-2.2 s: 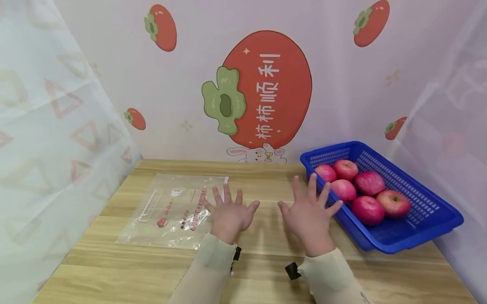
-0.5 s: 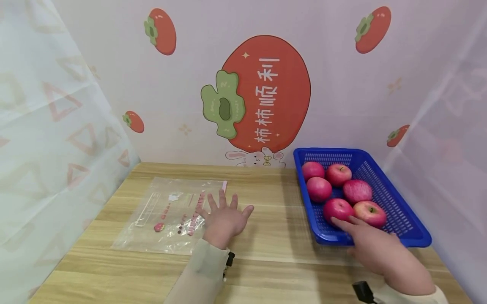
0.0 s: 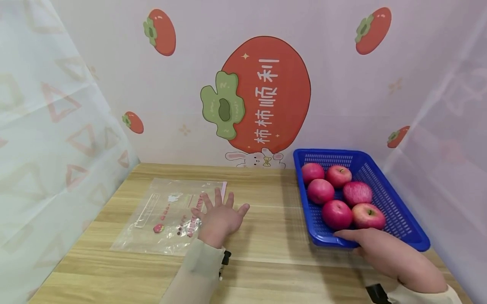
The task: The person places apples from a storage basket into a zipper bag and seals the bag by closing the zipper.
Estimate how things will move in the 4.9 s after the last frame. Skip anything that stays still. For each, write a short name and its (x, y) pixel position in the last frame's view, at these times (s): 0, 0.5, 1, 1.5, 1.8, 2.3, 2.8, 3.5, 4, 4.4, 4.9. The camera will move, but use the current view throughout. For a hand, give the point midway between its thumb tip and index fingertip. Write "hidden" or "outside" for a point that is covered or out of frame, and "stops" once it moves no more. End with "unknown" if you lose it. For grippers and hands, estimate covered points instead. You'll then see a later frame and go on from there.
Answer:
blue plastic basket: (355, 200) (344, 203) (341, 204) stops
right hand: (344, 248) (334, 251) (329, 253) (328, 254) (328, 255) (330, 256) (328, 256) (240, 240) (225, 236) stops

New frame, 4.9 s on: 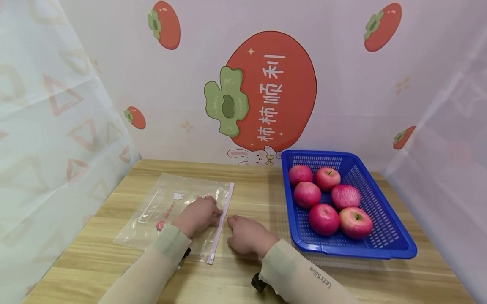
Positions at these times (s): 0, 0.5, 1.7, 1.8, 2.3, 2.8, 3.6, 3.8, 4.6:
clear zipper bag: (179, 217) (179, 213) (199, 211) (199, 211) (196, 204) (201, 211) (202, 218) (203, 216) (200, 211)
left hand: (221, 220) (220, 221) (212, 190) (211, 190) (207, 182) (223, 204) (212, 205) (203, 194) (196, 182)
right hand: (227, 231) (228, 232) (231, 232) (232, 231) (229, 226) (224, 226) (234, 214) (237, 221) (245, 220)

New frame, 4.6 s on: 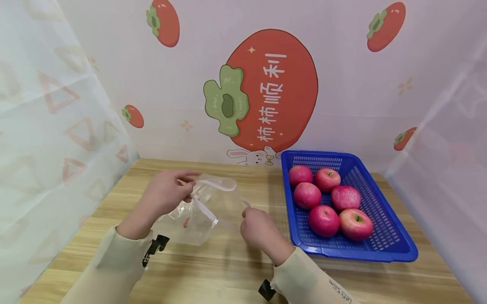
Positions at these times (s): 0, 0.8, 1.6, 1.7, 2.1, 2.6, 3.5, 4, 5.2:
clear zipper bag: (199, 212) (199, 213) (192, 219) stops
left hand: (195, 182) (193, 201) (197, 200) (198, 200) (200, 198) (202, 198) (202, 199) (203, 201) (203, 203)
right hand: (244, 221) (249, 229) (235, 218) (236, 220) (260, 208) (345, 186) (355, 214) (352, 219) (351, 219)

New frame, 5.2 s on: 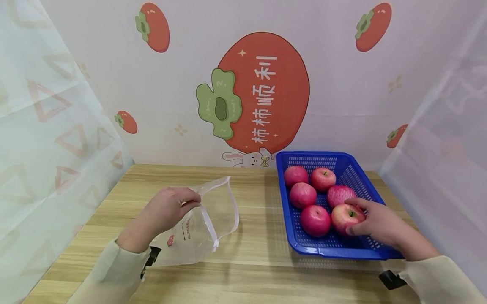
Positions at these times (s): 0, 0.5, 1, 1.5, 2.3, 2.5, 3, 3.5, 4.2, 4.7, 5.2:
clear zipper bag: (191, 225) (192, 227) (195, 232) (200, 237) (206, 243) (207, 244) (212, 253) (209, 252) (208, 245) (214, 232) (214, 235)
red and yellow apple: (348, 220) (346, 210) (331, 208) (302, 210) (255, 225) (254, 224) (224, 245) (219, 246) (217, 243) (209, 232) (211, 233)
left hand: (198, 207) (199, 208) (204, 212) (210, 218) (218, 219) (218, 220) (222, 219) (218, 214) (210, 203) (208, 195) (214, 200)
right hand: (347, 217) (347, 205) (333, 201) (302, 206) (253, 222) (250, 219) (252, 216) (257, 213) (310, 196) (323, 207) (318, 214)

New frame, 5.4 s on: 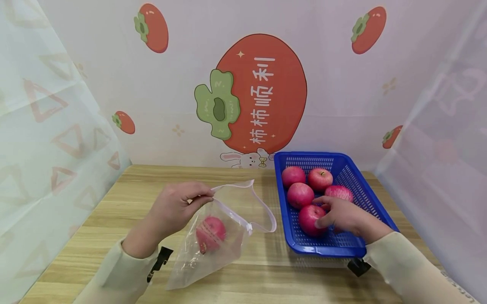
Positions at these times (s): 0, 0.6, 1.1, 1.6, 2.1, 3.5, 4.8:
deep red apple: (314, 220) (313, 220) (313, 222) (312, 221) (313, 217) (276, 202) (250, 209)
right hand: (314, 216) (315, 219) (313, 221) (312, 221) (314, 216) (281, 198) (250, 205)

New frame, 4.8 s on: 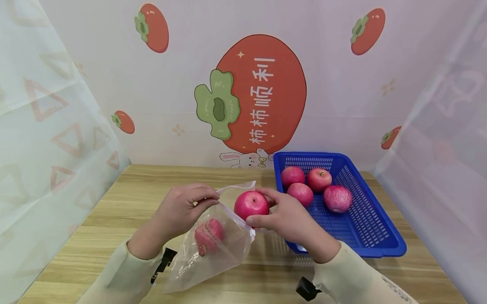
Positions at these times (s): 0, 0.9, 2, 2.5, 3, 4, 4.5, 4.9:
red and yellow apple: (209, 235) (201, 237) stops
deep red apple: (251, 209) (229, 234) stops
mottled red apple: (338, 198) (338, 198) (338, 198) (338, 198) (328, 198) (326, 200) (325, 198) (330, 191)
right hand: (250, 205) (255, 204) (312, 174) (346, 179) (339, 185) (330, 195) (326, 192) (330, 182)

